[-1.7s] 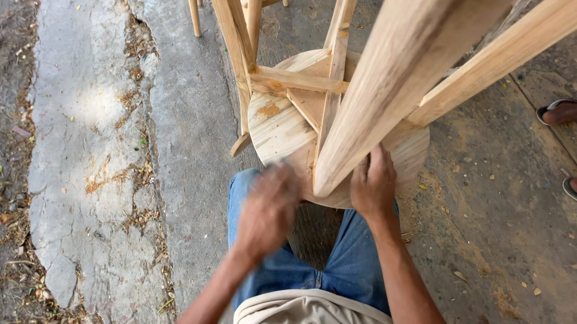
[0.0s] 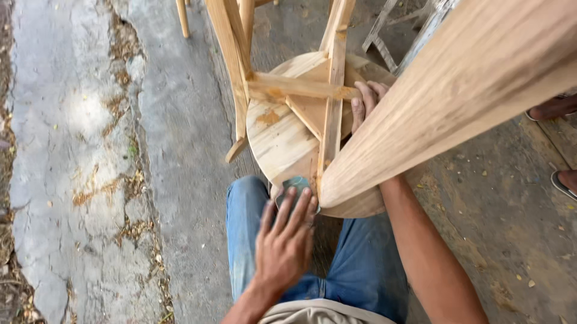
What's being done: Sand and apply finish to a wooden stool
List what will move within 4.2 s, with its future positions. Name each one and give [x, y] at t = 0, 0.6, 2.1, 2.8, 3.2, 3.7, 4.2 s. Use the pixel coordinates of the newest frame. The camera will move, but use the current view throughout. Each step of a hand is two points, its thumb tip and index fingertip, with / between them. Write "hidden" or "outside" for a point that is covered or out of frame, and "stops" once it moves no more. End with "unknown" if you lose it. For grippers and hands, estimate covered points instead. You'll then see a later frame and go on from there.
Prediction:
blue-green sandpaper piece: [297, 192] [263, 167] [285, 166] [263, 155] [282, 186] [266, 175] [271, 172]
left hand: [298, 217]/[304, 190] [285, 208]/[289, 186] [286, 184]/[296, 159] [284, 197]/[286, 170] [274, 211]/[292, 184] [268, 218]/[283, 195] [274, 210]/[286, 183]

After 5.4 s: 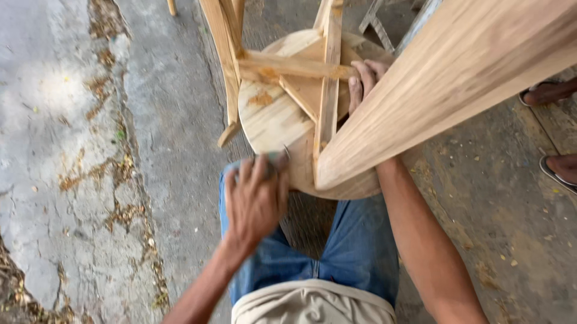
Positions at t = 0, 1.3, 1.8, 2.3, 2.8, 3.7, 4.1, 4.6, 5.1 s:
blue-green sandpaper piece: [269, 164] [272, 111] [296, 170] [298, 132] [295, 141] [289, 159] [296, 134] [291, 165] [287, 176]
left hand: [293, 186]/[291, 170] [284, 151]/[284, 120] [310, 213]/[311, 176] [304, 176]/[310, 146] [310, 176]/[307, 147] [305, 193]/[306, 161] [310, 179]/[311, 147] [308, 207]/[310, 176] [295, 207]/[293, 175]

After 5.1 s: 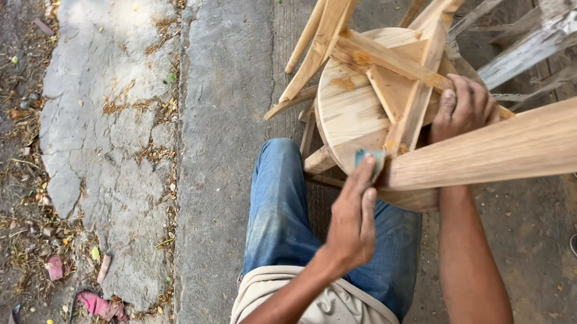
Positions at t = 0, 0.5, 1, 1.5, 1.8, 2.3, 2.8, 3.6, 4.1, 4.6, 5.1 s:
unfinished wooden stool with round seat: [419, 95] [418, 94] [416, 96] [438, 97] [443, 92] [444, 73] [450, 71] [448, 68] [460, 58] [453, 67] [448, 61]
blue-green sandpaper piece: [369, 163] [376, 154] [373, 129] [371, 101] [373, 116] [401, 107] [396, 135] [399, 144] [404, 102] [403, 101] [399, 99]
left hand: [371, 195]/[373, 164] [396, 165]/[393, 140] [372, 165]/[379, 141] [366, 137]/[376, 119] [372, 150]/[382, 132] [402, 146]/[410, 123] [402, 167]/[410, 147] [416, 173]/[405, 149] [403, 139]/[418, 116] [393, 126]/[411, 111] [376, 133]/[401, 114]
right hand: [451, 94]/[450, 83] [451, 92]/[450, 79] [434, 117]/[448, 97] [382, 169]/[422, 147] [397, 169]/[420, 148] [421, 163]/[447, 136] [427, 163]/[449, 136] [425, 162]/[450, 133] [441, 153]/[462, 134] [435, 150]/[453, 133] [436, 145]/[454, 130]

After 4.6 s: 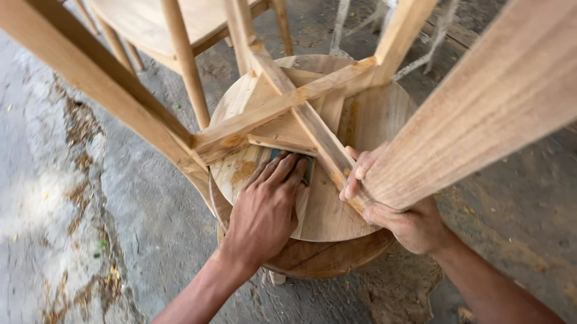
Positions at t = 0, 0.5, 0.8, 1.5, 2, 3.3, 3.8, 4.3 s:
unfinished wooden stool with round seat: [300, 110] [291, 106] [291, 112] [305, 108] [297, 112] [293, 118] [292, 119] [287, 121]
blue-green sandpaper piece: [290, 164] [284, 165] [287, 172] [304, 213] [285, 164] [265, 162] [255, 220] [267, 168]
left hand: [299, 197]/[307, 167] [286, 217]/[299, 179] [304, 216]/[308, 182] [316, 254]/[325, 217] [296, 215]/[305, 181] [276, 196]/[282, 168] [268, 252]/[277, 219] [286, 209]/[289, 177]

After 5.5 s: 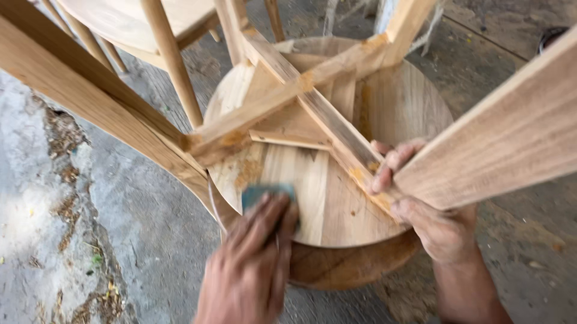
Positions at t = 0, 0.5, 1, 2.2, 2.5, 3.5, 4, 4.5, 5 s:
unfinished wooden stool with round seat: [308, 97] [320, 93] [322, 102] [311, 95] [311, 90] [315, 93] [315, 95] [319, 90] [322, 91]
blue-green sandpaper piece: [269, 204] [317, 171] [325, 182] [309, 186] [305, 195] [297, 165] [290, 156] [296, 155] [306, 193]
left hand: [291, 246]/[298, 206] [340, 231]/[344, 192] [357, 240]/[358, 196] [357, 254]/[333, 188] [344, 249]/[329, 193] [316, 199]/[293, 157] [301, 198]/[315, 159] [309, 199]/[317, 167] [324, 233]/[326, 197]

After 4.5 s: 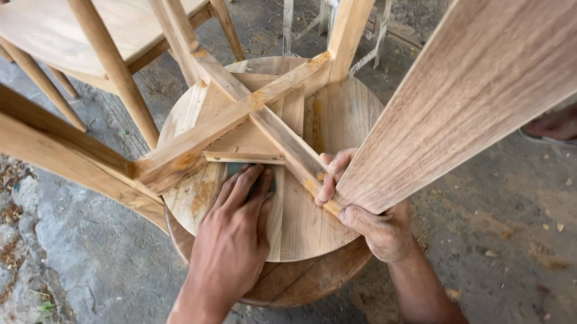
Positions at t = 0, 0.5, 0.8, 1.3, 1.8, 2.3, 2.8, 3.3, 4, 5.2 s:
blue-green sandpaper piece: [250, 176] [261, 214] [270, 237] [284, 205] [280, 196] [270, 201] [238, 190] [240, 227] [220, 189] [285, 210]
left hand: [266, 218]/[272, 186] [282, 251]/[281, 216] [296, 278]/[294, 235] [302, 254]/[311, 213] [324, 256]/[305, 203] [317, 269]/[296, 203] [273, 239]/[260, 189] [254, 265]/[263, 224] [254, 248]/[246, 203] [339, 267]/[315, 209]

